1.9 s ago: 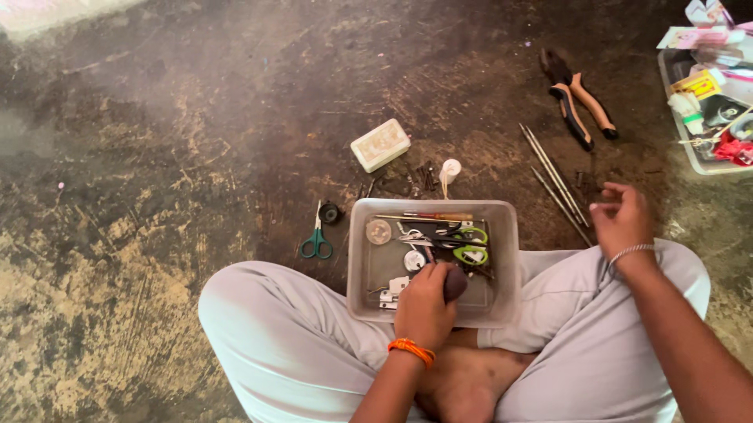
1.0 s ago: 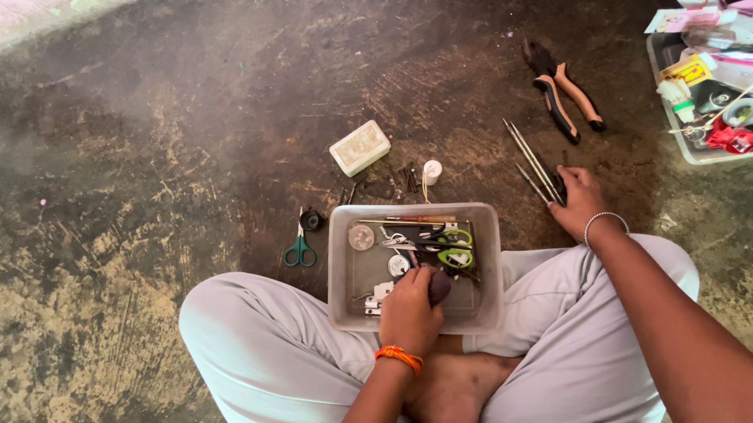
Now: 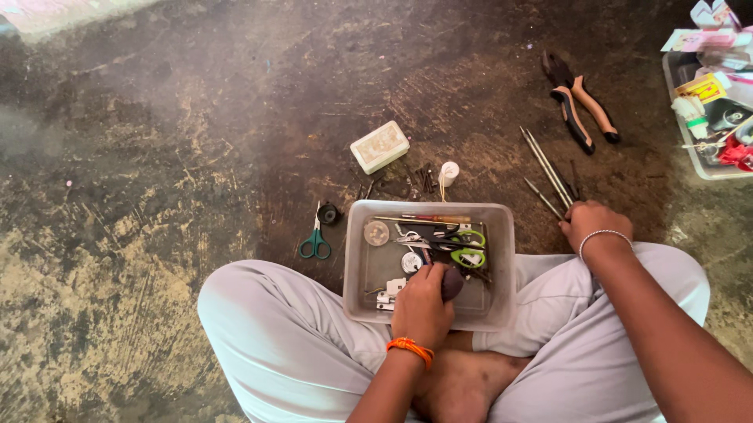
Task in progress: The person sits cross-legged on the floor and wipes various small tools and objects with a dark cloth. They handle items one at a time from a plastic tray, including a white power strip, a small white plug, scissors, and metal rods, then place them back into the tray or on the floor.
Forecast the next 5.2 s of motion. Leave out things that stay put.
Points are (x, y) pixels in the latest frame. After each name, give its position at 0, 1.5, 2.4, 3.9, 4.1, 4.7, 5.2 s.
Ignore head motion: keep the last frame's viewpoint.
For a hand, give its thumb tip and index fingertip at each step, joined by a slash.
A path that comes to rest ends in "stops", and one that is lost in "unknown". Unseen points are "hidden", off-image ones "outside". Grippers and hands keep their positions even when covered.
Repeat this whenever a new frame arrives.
dark cloth: (451, 282) (351, 220) (388, 222) (468, 274) (469, 272) (478, 276) (480, 292)
pointed metal rod: (557, 213) (416, 273) (420, 259) (511, 207) (518, 203) (551, 204) (546, 213)
left hand: (447, 296)/(445, 274) (345, 199)/(355, 202) (377, 203)/(393, 192) (474, 276)/(471, 264) (479, 271)/(475, 261) (487, 278)/(483, 264) (485, 301)/(484, 277)
right hand: (563, 225)/(571, 221) (456, 303)/(446, 304) (450, 275)/(441, 282) (536, 191)/(513, 190) (522, 209)/(498, 222) (589, 175)/(570, 189) (579, 185)/(559, 196)

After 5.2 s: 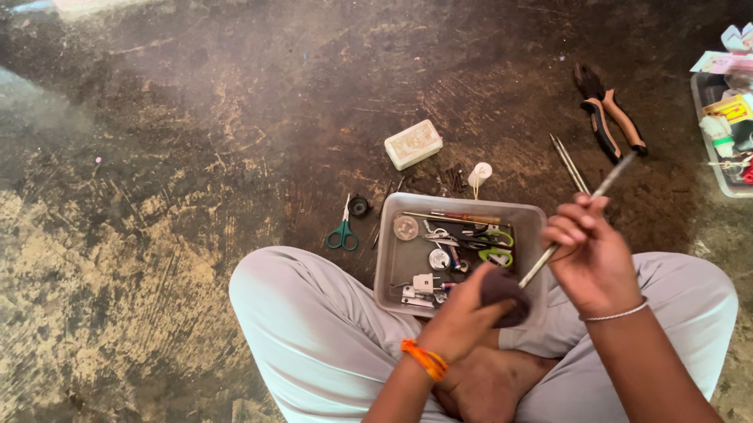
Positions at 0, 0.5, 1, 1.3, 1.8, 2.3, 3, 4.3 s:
dark cloth: (505, 294) (525, 294) (525, 304) (516, 281) (473, 252) (393, 221) (461, 252) (368, 229)
pointed metal rod: (576, 220) (529, 246) (537, 212) (505, 238) (446, 222) (449, 270) (451, 213) (369, 199)
left hand: (509, 302)/(508, 279) (533, 304)/(520, 275) (527, 301)/(520, 280) (518, 284)/(510, 264) (465, 247)/(466, 233) (384, 205)/(396, 198) (469, 250)/(466, 237) (361, 235)/(358, 233)
right hand: (609, 195)/(588, 204) (535, 224)/(517, 243) (540, 212)/(520, 223) (504, 233)/(491, 256) (481, 293)/(476, 290) (489, 317)/(489, 332) (482, 272)/(472, 276) (452, 290)/(457, 289)

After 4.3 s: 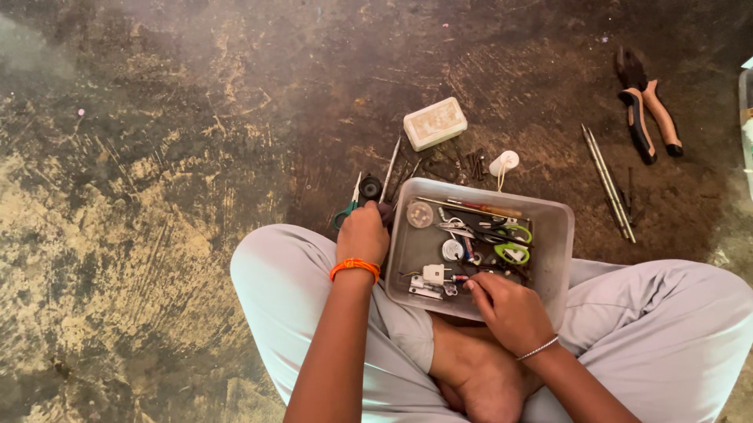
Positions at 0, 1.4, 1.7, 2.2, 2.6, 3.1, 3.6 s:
dark cloth: (384, 214) (516, 283) (516, 282) (515, 283) (513, 282) (508, 269) (501, 240)
pointed metal rod: (387, 182) (407, 197) stops
pointed metal rod: (612, 186) (612, 186) (612, 186) (614, 183) (615, 180) (637, 164) (484, 222)
left hand: (376, 219)/(373, 217) (510, 294)/(515, 253) (511, 294)/(516, 254) (510, 296)/(511, 255) (510, 295)/(509, 253) (504, 277)/(499, 247) (491, 227)/(496, 222)
right hand: (472, 285)/(476, 285) (617, 236)/(624, 223) (626, 231)/(638, 221) (624, 231)/(633, 226) (612, 229)/(635, 220) (636, 207)/(629, 220) (520, 279)/(525, 282)

